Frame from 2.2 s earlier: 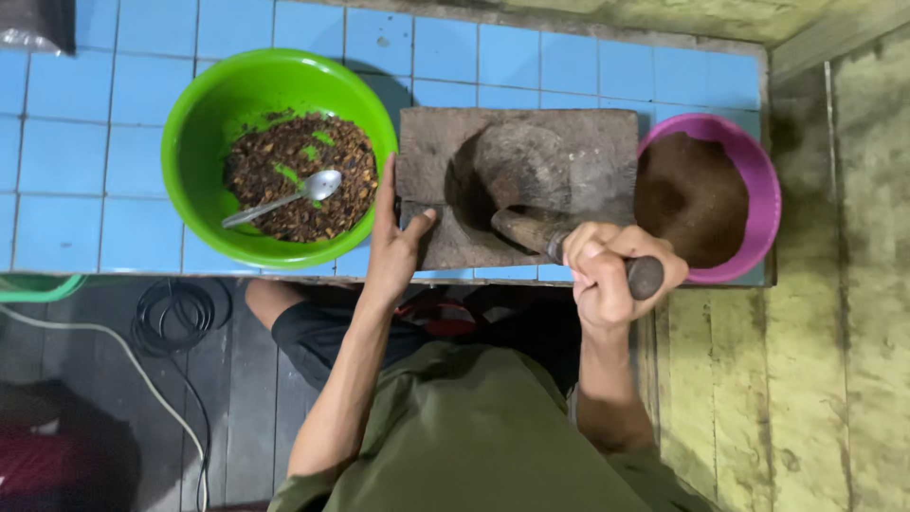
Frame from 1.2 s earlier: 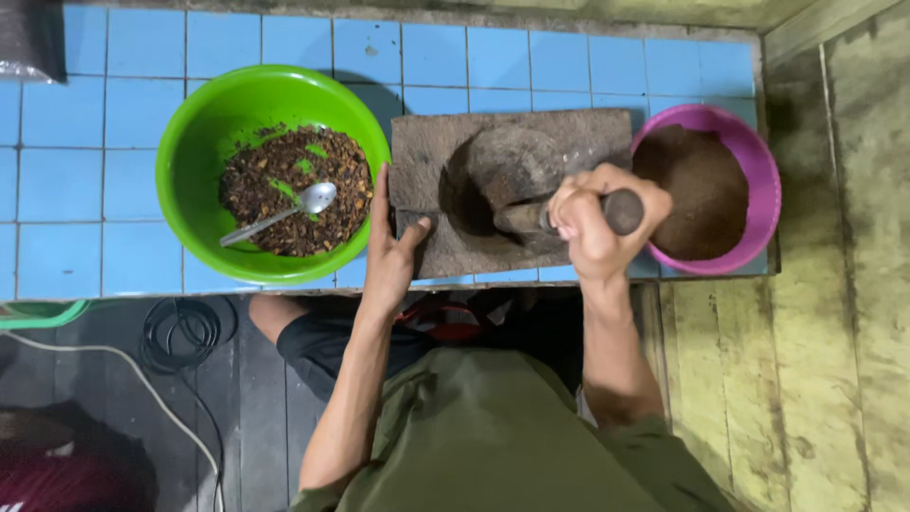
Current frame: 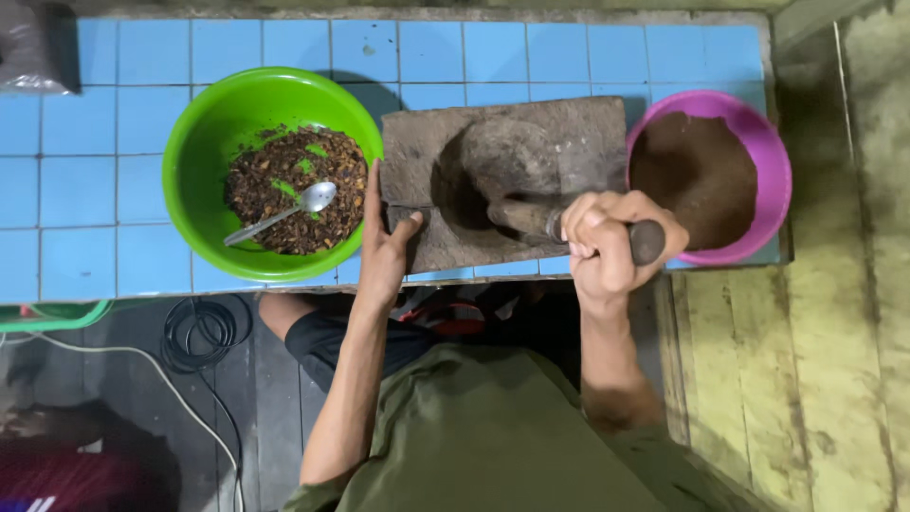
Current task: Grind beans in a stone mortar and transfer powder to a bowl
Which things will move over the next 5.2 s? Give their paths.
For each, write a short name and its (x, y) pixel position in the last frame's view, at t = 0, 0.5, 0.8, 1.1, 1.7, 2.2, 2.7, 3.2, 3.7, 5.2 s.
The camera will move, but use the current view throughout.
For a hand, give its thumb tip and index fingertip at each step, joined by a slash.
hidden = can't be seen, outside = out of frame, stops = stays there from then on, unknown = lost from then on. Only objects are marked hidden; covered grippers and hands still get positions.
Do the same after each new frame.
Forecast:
dark brown pestle: (562, 226) (555, 214) (540, 224) (562, 254) (529, 258) (570, 237) (592, 237) (572, 225) (569, 221) (541, 216)
right hand: (580, 214)/(594, 247) (574, 193)/(579, 192) (551, 220)/(567, 252) (584, 265)/(605, 295) (533, 276)/(545, 300) (603, 227)/(620, 256) (641, 226)/(649, 259) (614, 208)/(621, 237) (618, 201)/(627, 231) (562, 197)/(566, 225)

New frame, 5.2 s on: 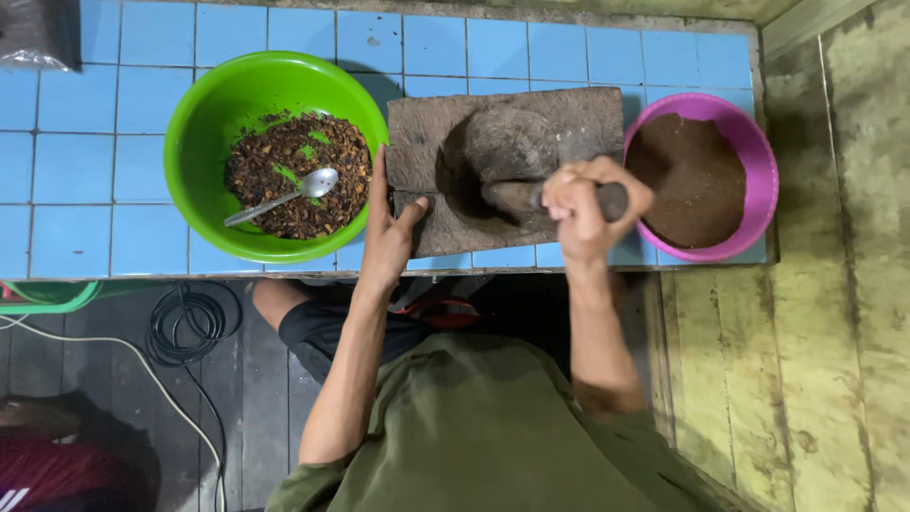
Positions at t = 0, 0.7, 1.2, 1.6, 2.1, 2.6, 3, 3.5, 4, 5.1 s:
dark brown pestle: (543, 198) (584, 196) (555, 198) (578, 208) (575, 230) (555, 207) (552, 205) (559, 201) (564, 210) (569, 212)
right hand: (564, 180)/(568, 207) (627, 180)/(634, 214) (584, 187)/(594, 215) (614, 183)/(629, 216) (615, 225)/(625, 259) (574, 196)/(585, 227) (585, 183)/(588, 212) (595, 182)/(597, 206) (608, 197)/(615, 228) (625, 197)/(627, 228)

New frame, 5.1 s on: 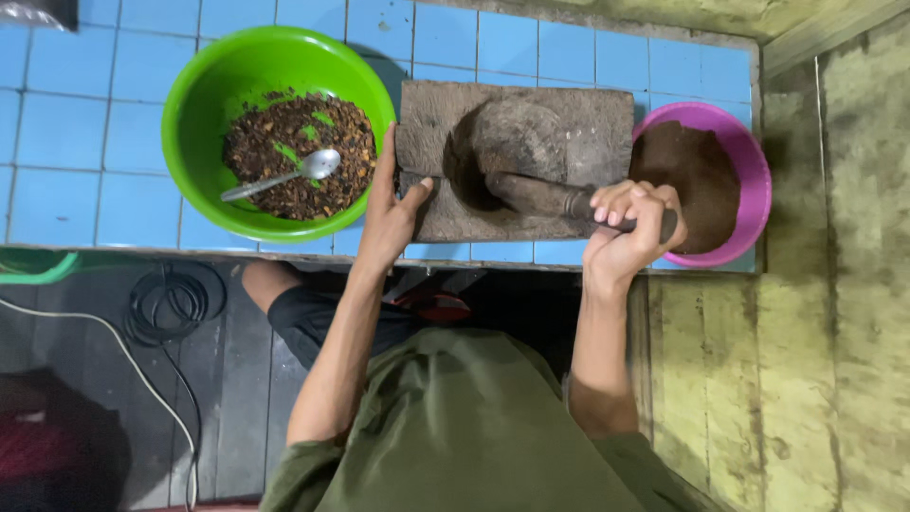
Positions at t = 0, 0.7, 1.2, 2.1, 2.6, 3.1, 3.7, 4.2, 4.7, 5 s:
dark brown pestle: (577, 203) (565, 205) (570, 194) (558, 222) (568, 204) (551, 212) (572, 205) (568, 209) (557, 211) (563, 194)
right hand: (634, 191)/(634, 222) (580, 196)/(585, 223) (611, 194)/(609, 220) (593, 231)/(609, 260) (599, 196)/(604, 221) (569, 209)/(583, 238) (605, 200)/(613, 224) (602, 202)/(614, 233) (583, 222)/(594, 244) (600, 198)/(606, 223)

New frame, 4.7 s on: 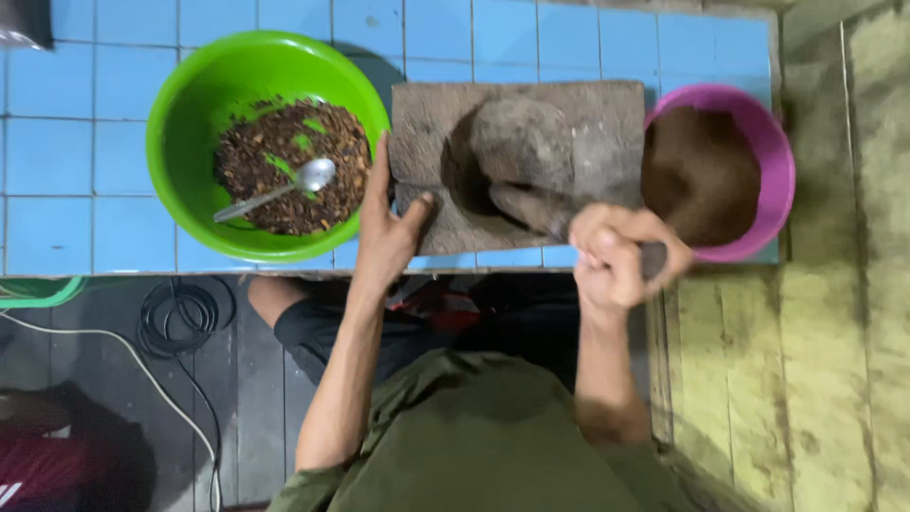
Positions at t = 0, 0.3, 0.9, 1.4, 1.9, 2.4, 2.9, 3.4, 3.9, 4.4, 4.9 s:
dark brown pestle: (566, 225) (572, 204) (560, 196) (559, 212) (548, 208) (591, 215) (609, 218) (585, 220) (552, 232) (537, 230) (544, 253)
right hand: (595, 237)/(607, 259) (612, 207)/(620, 234) (594, 197)/(606, 224) (583, 220)/(599, 244) (563, 213)/(576, 233) (645, 208)/(653, 238) (678, 212)/(681, 244) (643, 224)/(648, 249) (567, 247)/(580, 277) (543, 235)/(557, 268) (572, 274)/(581, 299)

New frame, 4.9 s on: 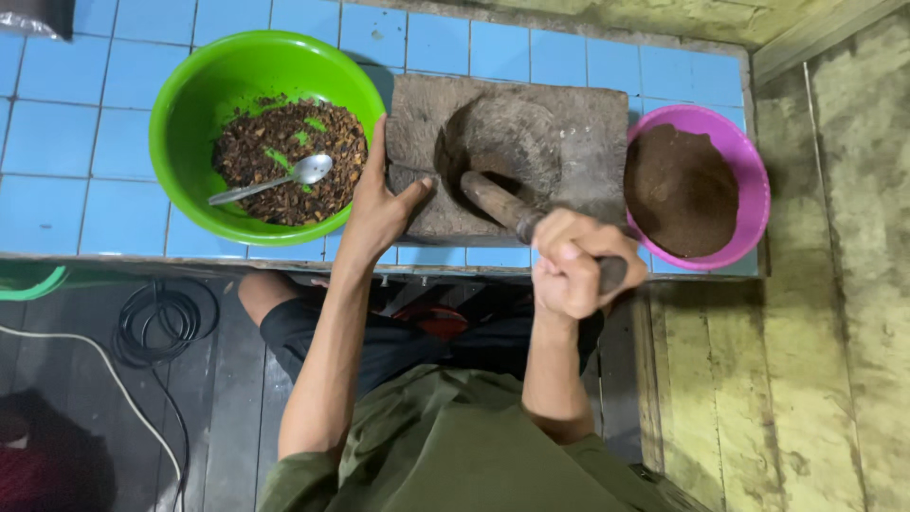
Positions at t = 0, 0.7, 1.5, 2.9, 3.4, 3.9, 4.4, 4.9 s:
dark brown pestle: (530, 226) (540, 209) (552, 206) (567, 204) (536, 213) (533, 197) (536, 198) (539, 175)
right hand: (557, 245)/(566, 272) (579, 197)/(587, 225) (598, 209)/(604, 233) (618, 201)/(626, 229) (552, 225)/(565, 255) (552, 198)/(562, 230) (551, 194)/(558, 223) (565, 165)/(575, 199)

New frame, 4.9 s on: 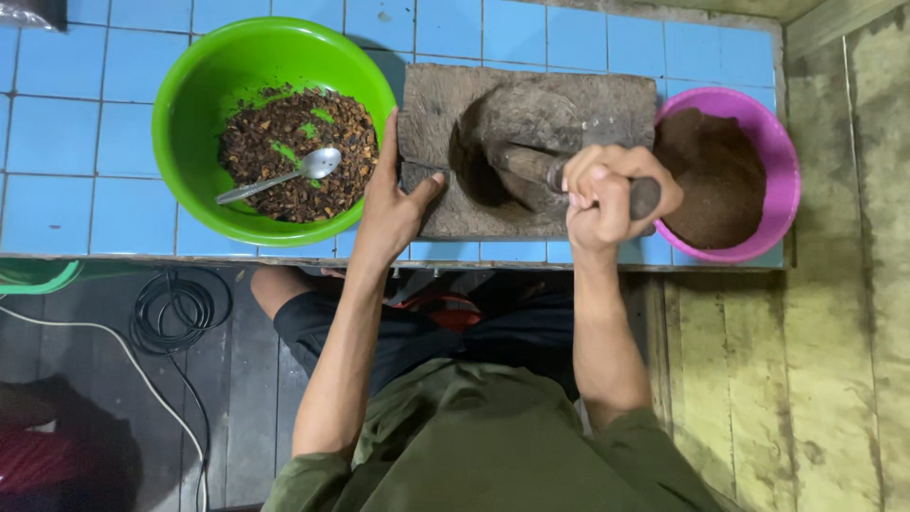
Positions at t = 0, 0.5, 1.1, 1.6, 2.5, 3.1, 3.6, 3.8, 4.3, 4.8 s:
dark brown pestle: (562, 175) (604, 204) (598, 206) (565, 222) (568, 194) (554, 185) (545, 183) (549, 188) (604, 212) (584, 224)
right hand: (591, 164)/(600, 201) (665, 198)/(669, 223) (649, 206)/(665, 238) (597, 247)/(603, 270) (603, 193)/(614, 216) (573, 188)/(582, 212) (568, 174)/(580, 201) (568, 185)/(574, 205) (662, 221)/(675, 225) (631, 241)/(652, 239)

